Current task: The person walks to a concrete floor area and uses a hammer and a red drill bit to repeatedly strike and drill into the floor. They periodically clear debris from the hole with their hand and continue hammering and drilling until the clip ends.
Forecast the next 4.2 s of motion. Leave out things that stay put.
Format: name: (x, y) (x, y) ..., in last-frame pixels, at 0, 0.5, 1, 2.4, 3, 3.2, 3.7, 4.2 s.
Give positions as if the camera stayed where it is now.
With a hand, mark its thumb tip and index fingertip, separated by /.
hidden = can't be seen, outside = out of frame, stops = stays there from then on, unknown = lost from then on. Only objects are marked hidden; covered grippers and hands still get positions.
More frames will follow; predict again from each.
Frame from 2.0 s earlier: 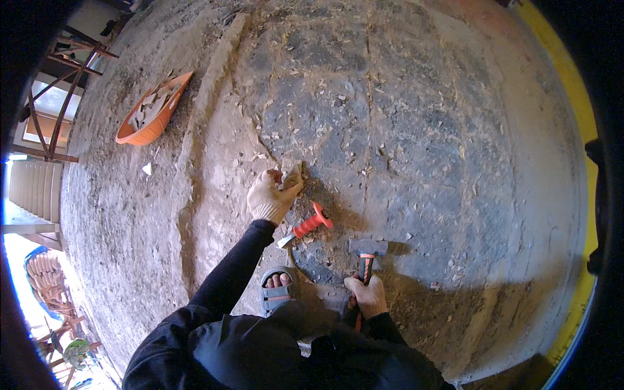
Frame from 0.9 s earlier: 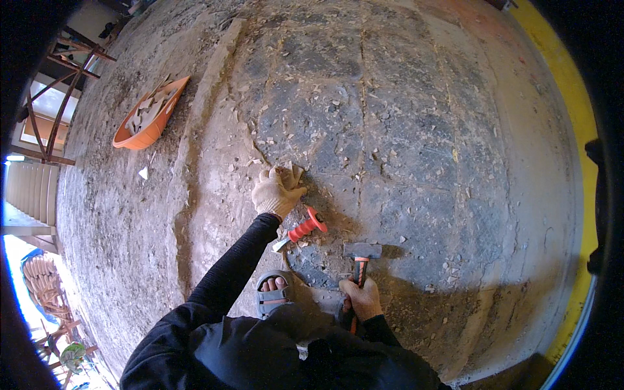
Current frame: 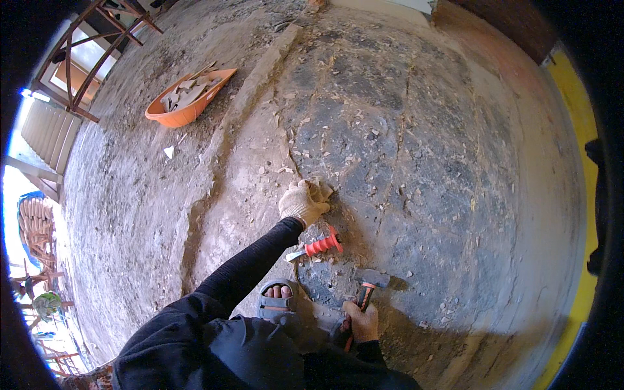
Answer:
sledge hammer with orange and black handle: (368, 293) (366, 293) (367, 294) (363, 297) (364, 280) (387, 240) (389, 211) (401, 214)
chisel with red grip and guard: (319, 246) (319, 246) (319, 246) (291, 169) (313, 184) (319, 184) (324, 189) (326, 190)
handful of broken concrete chips: (320, 192) (314, 206) (188, 96) hidden hidden hidden hidden hidden
left hand: (327, 207)/(309, 188) (317, 202)/(315, 196) (179, 101)/(187, 103) (308, 167)/(302, 163) (325, 194)/(324, 178) (331, 194)/(330, 181) (333, 197)/(334, 182) (336, 200)/(335, 185)
right hand: (347, 305)/(349, 308) (347, 304)/(349, 309) (346, 304)/(348, 308) (347, 323)/(339, 322) (343, 310)/(347, 316) (353, 276)/(358, 278) (354, 251)/(360, 257) (352, 247)/(359, 251)

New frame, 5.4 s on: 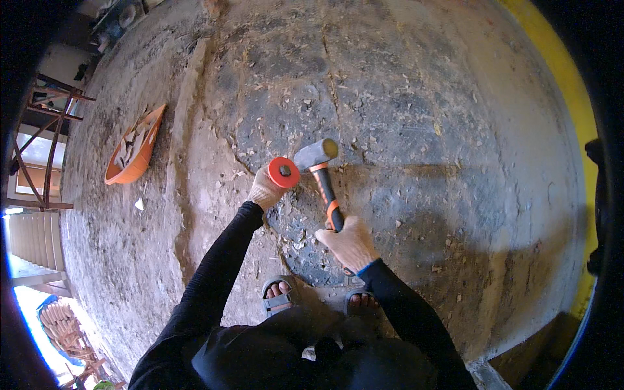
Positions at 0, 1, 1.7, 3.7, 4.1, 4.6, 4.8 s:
sledge hammer with orange and black handle: (325, 183) (346, 175) (328, 186) (323, 192) (325, 195) (356, 266) (358, 263)
chisel with red grip and guard: (281, 175) (283, 175) (280, 174) (283, 175) (286, 178) (275, 237) (275, 237)
left hand: (296, 181)/(289, 166) (298, 183)/(291, 167) (298, 179)/(291, 166) (300, 179)/(296, 168) (302, 187)/(298, 176) (259, 200)/(241, 193) (255, 199)/(240, 192)
right hand: (321, 232)/(331, 234) (322, 230)/(334, 230) (323, 232)/(332, 233) (326, 237)/(334, 236) (325, 242)/(335, 244) (350, 306)/(357, 304) (349, 302)/(356, 300)

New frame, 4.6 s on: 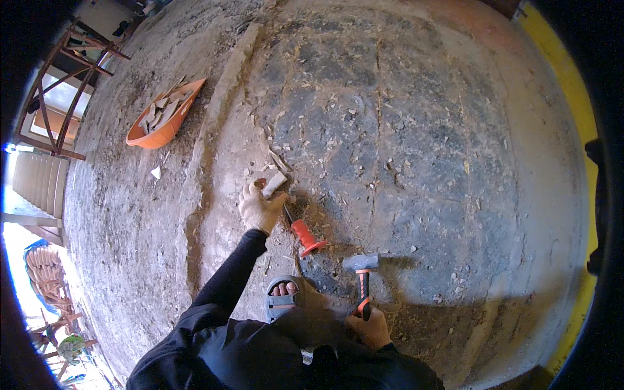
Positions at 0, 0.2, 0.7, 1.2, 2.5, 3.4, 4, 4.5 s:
chisel with red grip and guard: (303, 234) (303, 234) (303, 234) (303, 234) (303, 234) (287, 195) (275, 204) (285, 200)
left hand: (284, 197)/(268, 185) (279, 194)/(265, 185) (279, 181)/(281, 158) (278, 185)/(280, 161) (171, 137)/(165, 134) (295, 204)/(297, 194) (287, 198)/(283, 199) (297, 208)/(294, 202)
right hand: (349, 318)/(356, 318) (348, 314)/(355, 313) (348, 314)/(354, 317) (347, 314)/(352, 317) (351, 314)/(359, 315) (349, 306)/(352, 308) stops

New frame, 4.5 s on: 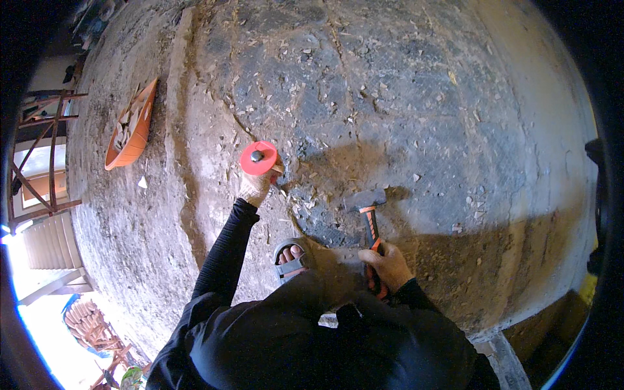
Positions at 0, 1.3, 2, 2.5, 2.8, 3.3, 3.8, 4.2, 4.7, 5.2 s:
sledge hammer with orange and black handle: (370, 224) (349, 174) (361, 164) (374, 143) (347, 173) (354, 167) (355, 163) (356, 168) (361, 163) (365, 160)
chisel with red grip and guard: (261, 163) (297, 171) (300, 171) (301, 170) stops
left hand: (280, 167)/(275, 161) (312, 180)/(309, 159) (314, 180)/(308, 159) (316, 174)/(310, 160) (317, 176)/(311, 159) (315, 178)/(311, 160) (318, 176)/(314, 162) stops
right hand: (361, 254)/(366, 257) (342, 219)/(354, 213) (358, 216)/(369, 211) (360, 200)/(375, 195) (351, 212)/(364, 210) (353, 215)/(368, 211) (356, 215)/(370, 211) (355, 215)/(368, 212) (358, 215)/(373, 212) (360, 215)/(374, 211)

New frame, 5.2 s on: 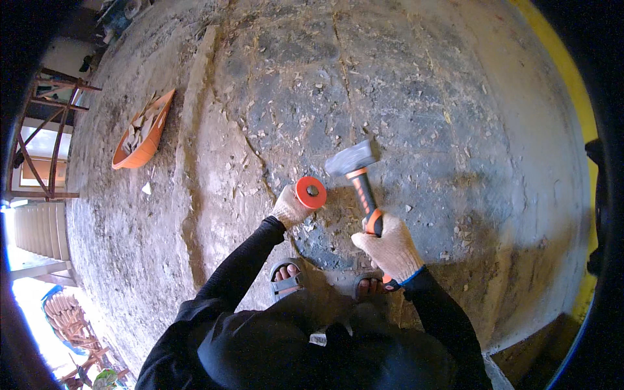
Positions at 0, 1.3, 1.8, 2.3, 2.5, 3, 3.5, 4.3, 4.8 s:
sledge hammer with orange and black handle: (363, 189) (370, 181) (383, 174) (385, 174) (348, 199) (356, 194) (363, 192) (355, 196) (359, 189)
right hand: (356, 238)/(368, 236) (360, 231)/(369, 225) (358, 222)/(371, 223) (353, 220)/(363, 221) (348, 241)/(361, 241) (353, 235)/(366, 236) (358, 235)/(371, 236) (353, 240)/(363, 237) (357, 231)/(370, 232)

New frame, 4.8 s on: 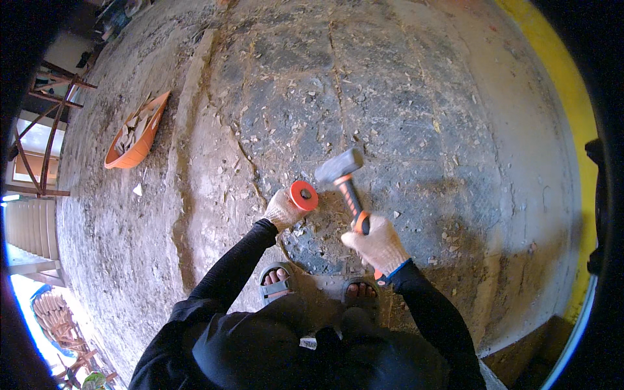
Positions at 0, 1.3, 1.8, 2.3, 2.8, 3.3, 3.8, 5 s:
sledge hammer with orange and black handle: (349, 195) (345, 201) (354, 195) (357, 232) (358, 267) stops
chisel with red grip and guard: (300, 199) (299, 198) (302, 202) (310, 209) (305, 213) stops
left hand: (313, 206)/(308, 195) (313, 206)/(307, 195) (313, 209)/(308, 197) (311, 226)/(306, 200) (263, 235)/(239, 229) (258, 226)/(242, 227) (256, 220)/(240, 217) (253, 214)/(255, 211)
right hand: (346, 236)/(359, 237) (344, 239)/(356, 242) (347, 237)/(359, 240) (347, 271)/(359, 271) (351, 299)/(359, 295) stops

